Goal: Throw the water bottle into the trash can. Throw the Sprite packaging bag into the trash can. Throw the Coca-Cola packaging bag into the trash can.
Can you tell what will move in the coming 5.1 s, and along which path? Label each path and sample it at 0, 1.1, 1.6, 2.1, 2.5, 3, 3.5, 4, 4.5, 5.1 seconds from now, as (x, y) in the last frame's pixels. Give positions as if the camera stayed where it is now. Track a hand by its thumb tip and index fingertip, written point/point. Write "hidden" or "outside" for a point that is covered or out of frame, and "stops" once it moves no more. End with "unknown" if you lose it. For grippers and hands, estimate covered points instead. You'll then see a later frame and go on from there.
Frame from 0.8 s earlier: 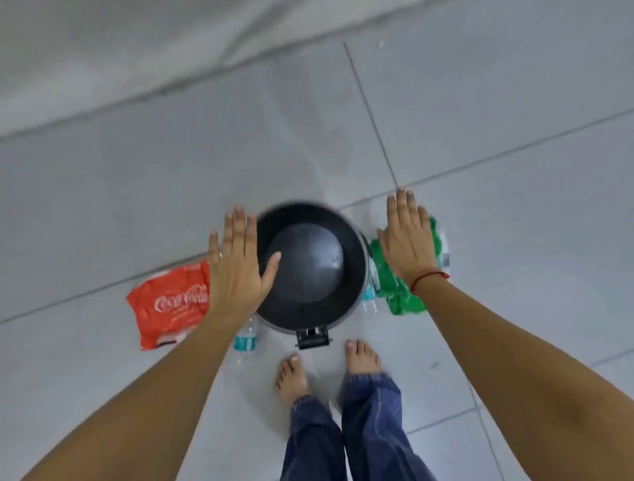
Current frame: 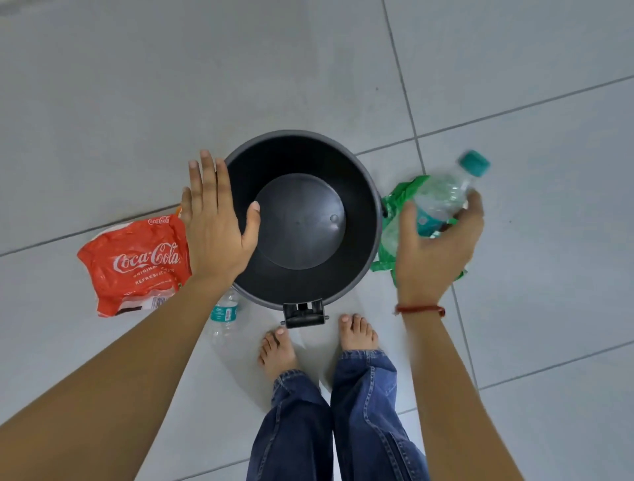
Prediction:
clear water bottle with teal label: (436, 205) (275, 241) (275, 241) (275, 241) (275, 241) (275, 241) (275, 241) (275, 241) (275, 241) hidden
green Sprite packaging bag: (414, 228) (414, 228) (414, 228) (447, 222) (437, 163) (288, 206) (283, 220) stops
red Coca-Cola packaging bag: (139, 263) (139, 263) (139, 263) (139, 263) (139, 263) (139, 263) (139, 263) (137, 266) (113, 249) (207, 196)
left hand: (251, 201)/(217, 161) (234, 206)/(214, 161) (247, 196)/(216, 162) (248, 196)/(214, 159) (245, 195)/(214, 159) (235, 198)/(214, 161) (209, 198)/(186, 168) (206, 250)/(154, 243) (233, 282)/(216, 270) (284, 241)/(278, 206)

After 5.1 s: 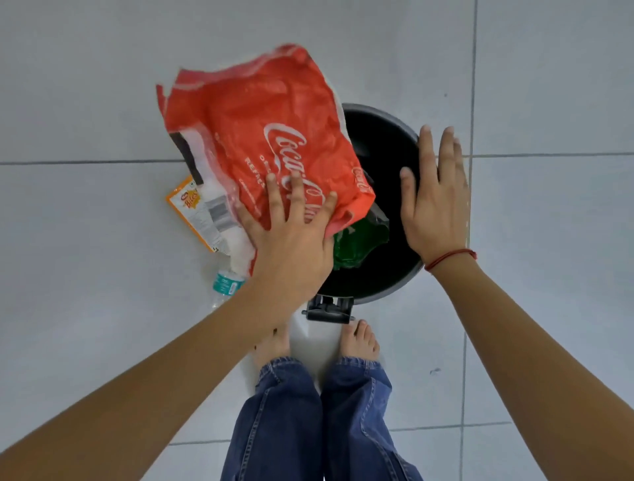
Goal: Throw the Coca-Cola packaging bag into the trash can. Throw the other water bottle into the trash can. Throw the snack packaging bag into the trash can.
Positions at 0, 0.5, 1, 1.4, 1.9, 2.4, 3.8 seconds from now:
red Coca-Cola packaging bag: (267, 154) (329, 198) (337, 211) (337, 211) (337, 211) (337, 211) hidden
clear water bottle with teal label: (229, 284) (229, 284) (229, 284) (240, 284) (208, 294) (357, 214) hidden
orange and white snack bag: (196, 210) (196, 210) (196, 210) (196, 210) (196, 210) (196, 210) (338, 199)
left hand: (330, 226)/(332, 187) (375, 224)/(374, 202) (322, 216)/(320, 180) (260, 281)/(227, 279) (236, 249)/(222, 298) (360, 176)/(312, 127) (342, 255)/(365, 204)
right hand: (406, 166)/(430, 128) (407, 165)/(430, 127) (407, 166)/(431, 129) (405, 166)/(432, 128) (401, 168)/(428, 130) (406, 170)/(429, 130) (419, 175)/(434, 131)

